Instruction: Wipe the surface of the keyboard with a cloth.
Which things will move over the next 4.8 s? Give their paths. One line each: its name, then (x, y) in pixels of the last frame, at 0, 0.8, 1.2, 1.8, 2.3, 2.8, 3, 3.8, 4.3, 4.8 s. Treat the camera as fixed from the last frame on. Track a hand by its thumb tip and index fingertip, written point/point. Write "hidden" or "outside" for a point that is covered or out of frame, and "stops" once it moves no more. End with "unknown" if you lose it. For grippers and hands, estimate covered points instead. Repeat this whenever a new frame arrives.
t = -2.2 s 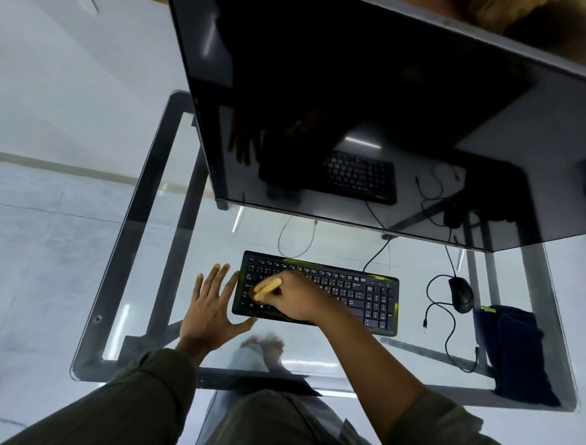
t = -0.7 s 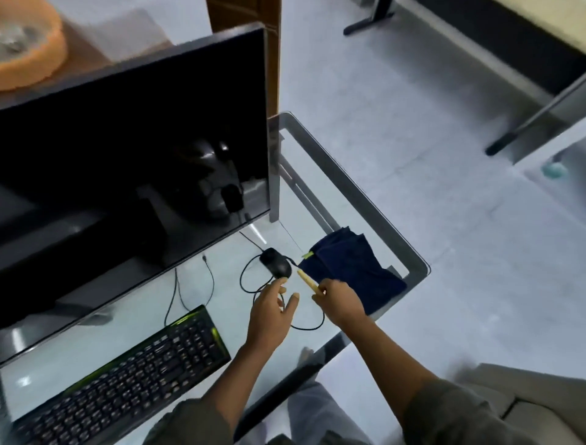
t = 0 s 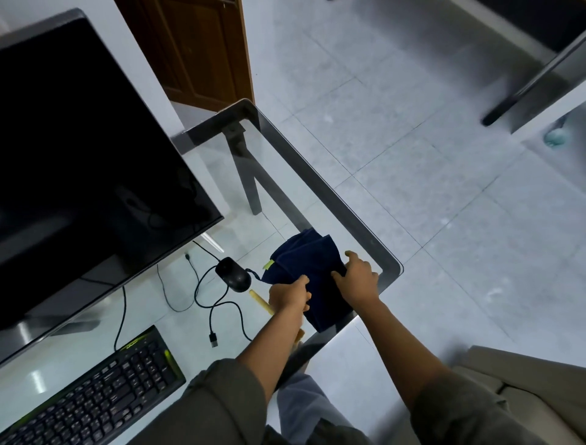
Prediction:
dark blue cloth: (313, 272) (177, 329) (48, 413) (68, 370) outside (13, 408) outside outside (127, 335) (122, 342)
left hand: (307, 279)/(302, 290) (132, 340)/(138, 343) outside outside outside outside outside outside outside outside
right hand: (334, 272)/(345, 259) (175, 357)/(175, 337) (41, 408)/(18, 398) (56, 407)/(53, 394) outside outside outside outside (125, 367)/(128, 346) (121, 362)/(126, 343)

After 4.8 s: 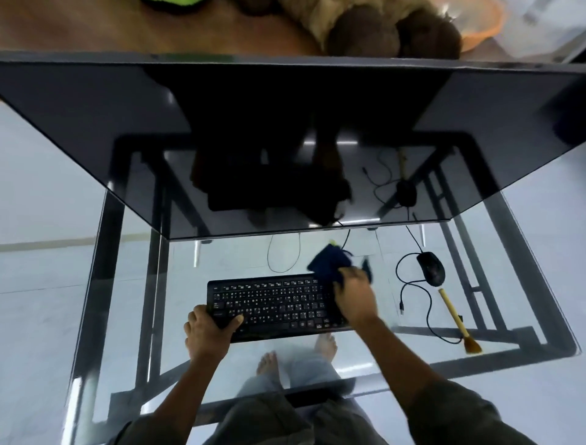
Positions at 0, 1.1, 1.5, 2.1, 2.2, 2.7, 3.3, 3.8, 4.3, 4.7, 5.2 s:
dark blue cloth: (333, 268) (362, 304) (358, 263) (357, 257) (343, 260) (345, 259) (337, 264) (359, 312) (381, 314) (352, 313) (297, 320)
left hand: (241, 319)/(208, 315) (302, 307)/(291, 269) (300, 308)/(290, 270) (300, 307)/(290, 269) (300, 307)/(289, 269) (301, 307)/(290, 268) (301, 307)/(290, 269) (257, 312)/(264, 271) stops
right hand: (344, 282)/(346, 271) (364, 329)/(369, 317) (361, 278)/(363, 269) (349, 268)/(353, 261) (327, 277)/(330, 266) (337, 279)/(339, 266) (328, 278)/(332, 267) (334, 322)/(345, 318) (369, 321)/(375, 321) (347, 321)/(352, 319) (290, 333)/(301, 325)

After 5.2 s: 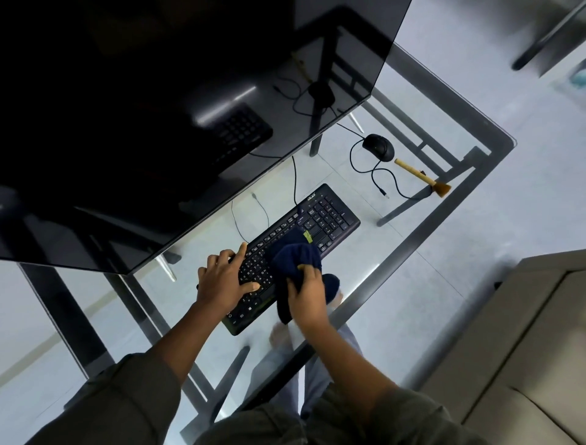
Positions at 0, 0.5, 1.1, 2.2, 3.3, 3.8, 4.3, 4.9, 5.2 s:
dark blue cloth: (297, 261) (310, 252) (357, 211) (254, 298) (283, 264) (261, 284) (218, 321) (188, 289) (221, 326)
left hand: (258, 280)/(240, 242) (256, 280)/(240, 242) (258, 281)/(241, 242) (266, 320)/(245, 311) (292, 279)/(288, 282) (283, 290)/(278, 291) (228, 333)/(219, 333) (199, 303)/(188, 302) (233, 336)/(224, 335)
right hand: (297, 275)/(302, 263) (298, 273)/(305, 263) (354, 223)/(359, 220) (309, 264)/(276, 221) (325, 260)/(283, 215) (327, 260)/(284, 215) stops

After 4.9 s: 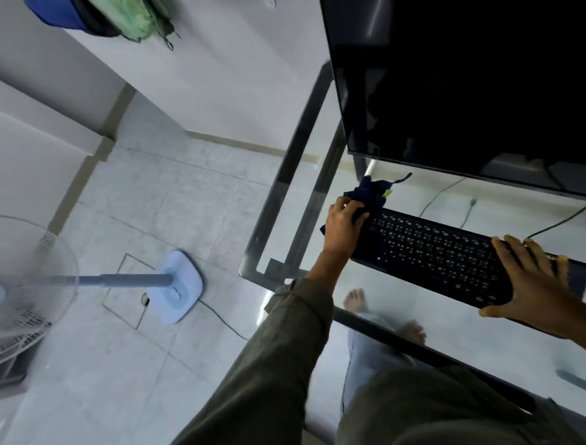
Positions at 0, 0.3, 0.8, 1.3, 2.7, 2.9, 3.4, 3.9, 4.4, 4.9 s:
dark blue cloth: (366, 200) (354, 244) (363, 223) (373, 198) (448, 273) (413, 255) (463, 224) (489, 233) outside (537, 234)
left hand: (360, 215)/(356, 207) (352, 258)/(348, 250) (359, 235)/(355, 228) (369, 208)/(365, 202) (445, 303)/(451, 287) (395, 266)/(394, 254) (465, 252)/(473, 236) (495, 255)/(479, 240) outside/(579, 306) (411, 254)/(385, 221)
right hand: (480, 318)/(492, 245) (484, 320)/(498, 243) (483, 318)/(501, 242) (482, 315)/(502, 239) (483, 314)/(503, 239) (483, 313)/(503, 239) (485, 312)/(514, 243) (538, 332)/(581, 308) (585, 320)/outside (498, 257)/(520, 239)

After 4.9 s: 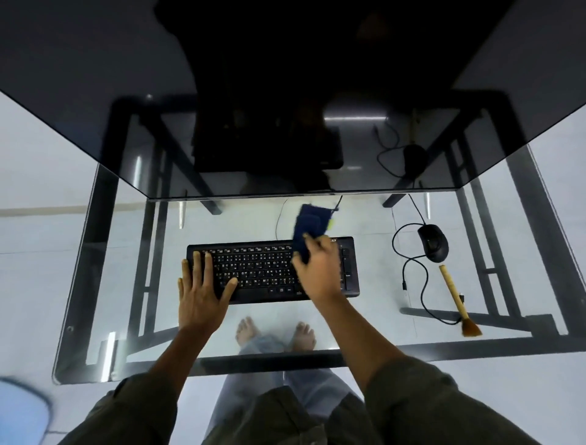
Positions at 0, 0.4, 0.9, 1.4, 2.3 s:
dark blue cloth: (312, 229) (355, 239) (325, 271) (368, 276) outside
left hand: (233, 280)/(206, 256) (233, 281)/(206, 259) (236, 281)/(206, 259) (375, 301)/(369, 250) outside
right hand: (295, 256)/(306, 237) (343, 264)/(353, 245) (329, 307)/(343, 270) (388, 272)/(391, 258) outside

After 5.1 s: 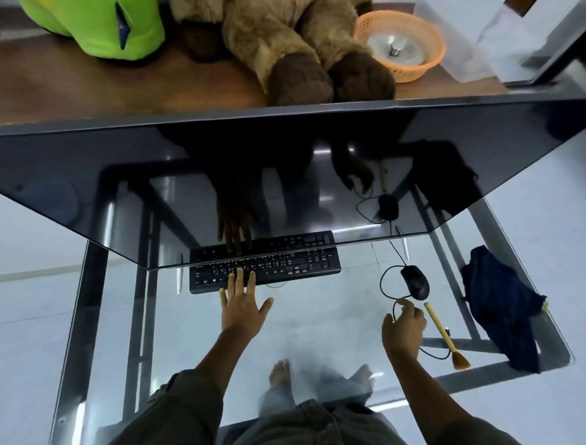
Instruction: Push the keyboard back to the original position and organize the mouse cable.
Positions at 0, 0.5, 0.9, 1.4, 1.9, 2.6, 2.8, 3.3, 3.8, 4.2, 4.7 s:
black keyboard: (266, 268) (292, 346) stops
black USB mouse cable: (401, 301) (359, 299) (347, 265) (337, 293) (328, 284) (349, 259) (318, 281) (326, 267) (346, 279) (321, 305) (326, 291)
left hand: (270, 296)/(250, 272) (299, 304)/(302, 269) (337, 304)/(347, 270) (329, 318)/(341, 314) (324, 262)/(314, 283) (337, 287)/(307, 318) (333, 283)/(306, 326) (322, 272)/(305, 304) (334, 342)/(321, 362) (304, 288)/(307, 300) (325, 282)/(340, 274)
right hand: (391, 319)/(399, 307) (359, 321)/(354, 322) (349, 295)/(353, 294) (359, 253)/(371, 250) (325, 280)/(320, 300) (365, 221)/(354, 258) (321, 251)/(323, 295) (398, 217)/(384, 258) (378, 222)/(359, 250) (310, 297)/(322, 332) (342, 321)/(362, 330)

